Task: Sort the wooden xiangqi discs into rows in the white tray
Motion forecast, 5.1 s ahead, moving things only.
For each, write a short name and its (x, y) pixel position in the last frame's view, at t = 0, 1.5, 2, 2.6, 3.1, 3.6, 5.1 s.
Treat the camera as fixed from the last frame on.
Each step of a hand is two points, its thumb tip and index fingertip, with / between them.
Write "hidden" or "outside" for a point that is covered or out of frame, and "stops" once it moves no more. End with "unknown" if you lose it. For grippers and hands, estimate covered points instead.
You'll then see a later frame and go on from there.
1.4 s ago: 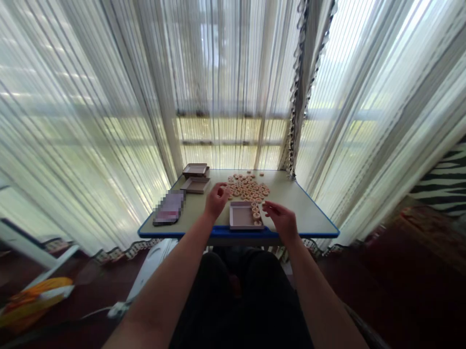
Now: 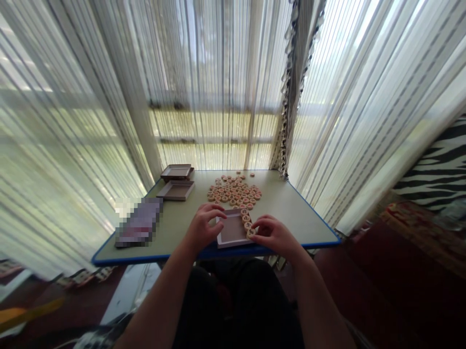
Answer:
white shallow tray: (234, 228) (234, 218) stops
wooden disc with black horse character: (250, 233) (246, 223) stops
left hand: (222, 221)/(227, 219) (223, 191)/(225, 190) (229, 179)/(230, 178) (231, 184)/(229, 183) (231, 181)/(232, 180) (230, 181)/(231, 178) (219, 189)/(217, 190)
right hand: (251, 237)/(251, 230) (250, 229)/(253, 226) (252, 224)/(253, 221) (249, 186)/(252, 177) (248, 185)/(247, 182) (247, 188)/(246, 188) (245, 192)/(247, 191)

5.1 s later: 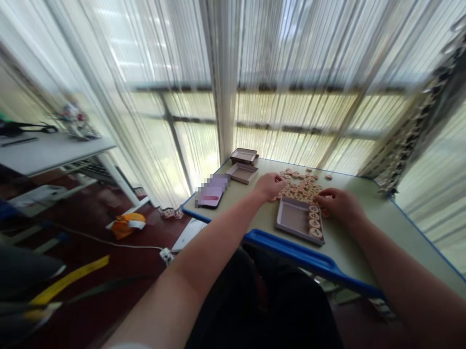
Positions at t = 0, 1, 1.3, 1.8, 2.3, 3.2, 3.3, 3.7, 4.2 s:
wooden disc with black character: (280, 181) (298, 197) (302, 199) (299, 206) (300, 210) (302, 211) stops
left hand: (286, 186)/(282, 186) (303, 203)/(304, 196) (302, 201)/(302, 196) (293, 200)/(285, 201) (288, 200)/(285, 200) stops
right hand: (316, 198)/(319, 197) (303, 204)/(307, 202) (304, 204)/(305, 199) (300, 212)/(300, 209) (301, 214)/(300, 211) (304, 213)/(302, 210) (304, 213)/(302, 210) (304, 212)/(301, 209) (305, 209)/(303, 205)

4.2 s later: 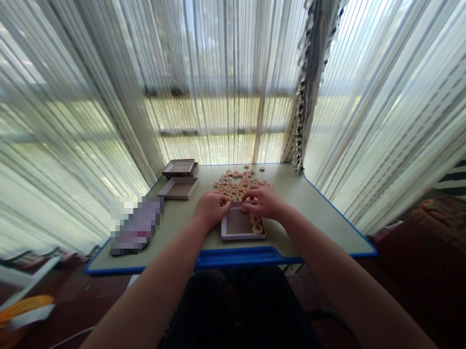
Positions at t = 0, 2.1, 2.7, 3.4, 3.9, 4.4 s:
right hand: (245, 206)/(243, 203) (258, 186)/(258, 186) (267, 185)/(267, 184) (246, 181)/(244, 182) (249, 183)/(247, 182) (250, 179)/(247, 179)

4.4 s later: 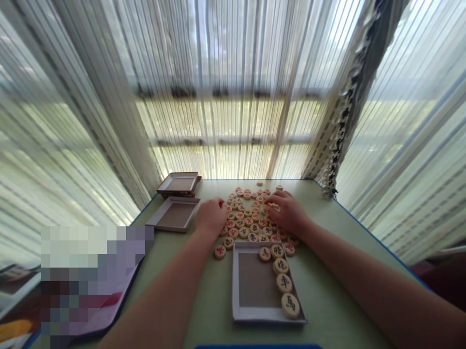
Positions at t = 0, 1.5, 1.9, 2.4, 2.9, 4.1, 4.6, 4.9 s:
wooden disc with black advisor character: hidden (228, 205) (251, 209) (262, 230) (265, 250) (261, 251) (263, 253) (267, 257)
left hand: (226, 205)/(225, 205) (230, 206)/(227, 205) (252, 208)/(252, 208) (253, 210)/(252, 216) (255, 227)/(252, 229) (258, 256)/(260, 241) (263, 267)/(263, 243) (266, 265)/(263, 244)
right hand: (268, 206)/(264, 205) (269, 207)/(265, 206) (254, 217)/(249, 205) (264, 233)/(262, 227) (268, 255)/(267, 245) (269, 259)/(264, 249) (268, 261)/(267, 252) (273, 246)/(273, 236)

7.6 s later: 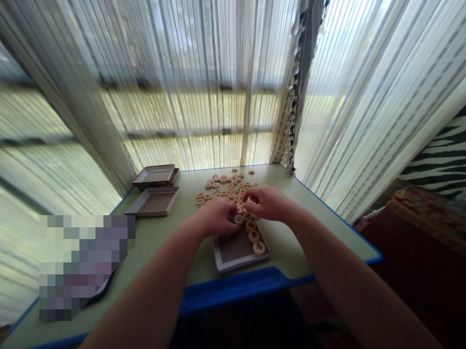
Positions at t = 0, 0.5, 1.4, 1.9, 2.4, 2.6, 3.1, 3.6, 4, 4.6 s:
wooden disc with black character: hidden hidden hidden hidden hidden hidden hidden (215, 189) (213, 180) (209, 180)
left hand: (239, 226)/(233, 222) (239, 226)/(232, 222) (226, 196)/(223, 189) (211, 191)/(215, 187) (206, 190)/(213, 189) (207, 191)/(214, 189) (208, 192)/(214, 190) (208, 191)/(213, 190) (210, 180)/(209, 182) (207, 178)/(209, 177)
right hand: (247, 205)/(244, 204) (245, 200)/(247, 202) (246, 199)/(248, 202) (231, 190)/(228, 189) (217, 190)/(214, 186) (216, 189)/(213, 187) (218, 190)/(215, 184) (217, 188)/(217, 187) (213, 184)/(212, 179) (211, 184)/(211, 180)

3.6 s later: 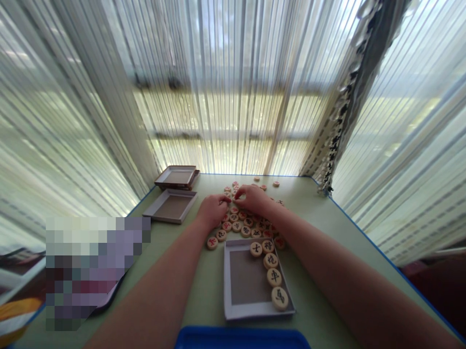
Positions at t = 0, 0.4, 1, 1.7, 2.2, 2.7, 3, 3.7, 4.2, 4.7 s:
wooden disc with black character: (234, 201) (233, 192) (228, 191) (230, 187) (233, 191) (246, 247) (248, 265) (256, 264) (258, 265) (259, 266)
left hand: (226, 202)/(232, 201) (230, 192)/(229, 193) (227, 190)/(229, 187) (232, 192)/(229, 185) (234, 196)/(231, 191) (244, 254)/(244, 241) (246, 269)/(245, 258) (255, 271)/(252, 260) (256, 271)/(251, 264) (258, 272)/(252, 265)
right hand: (237, 200)/(236, 198) (233, 197)/(232, 190) (231, 196)/(231, 191) (232, 192)/(233, 188) (258, 193)/(253, 189) (286, 224)/(278, 230) (281, 224)/(277, 238) (279, 226)/(279, 242) (278, 226)/(279, 242) (275, 229)/(276, 239)

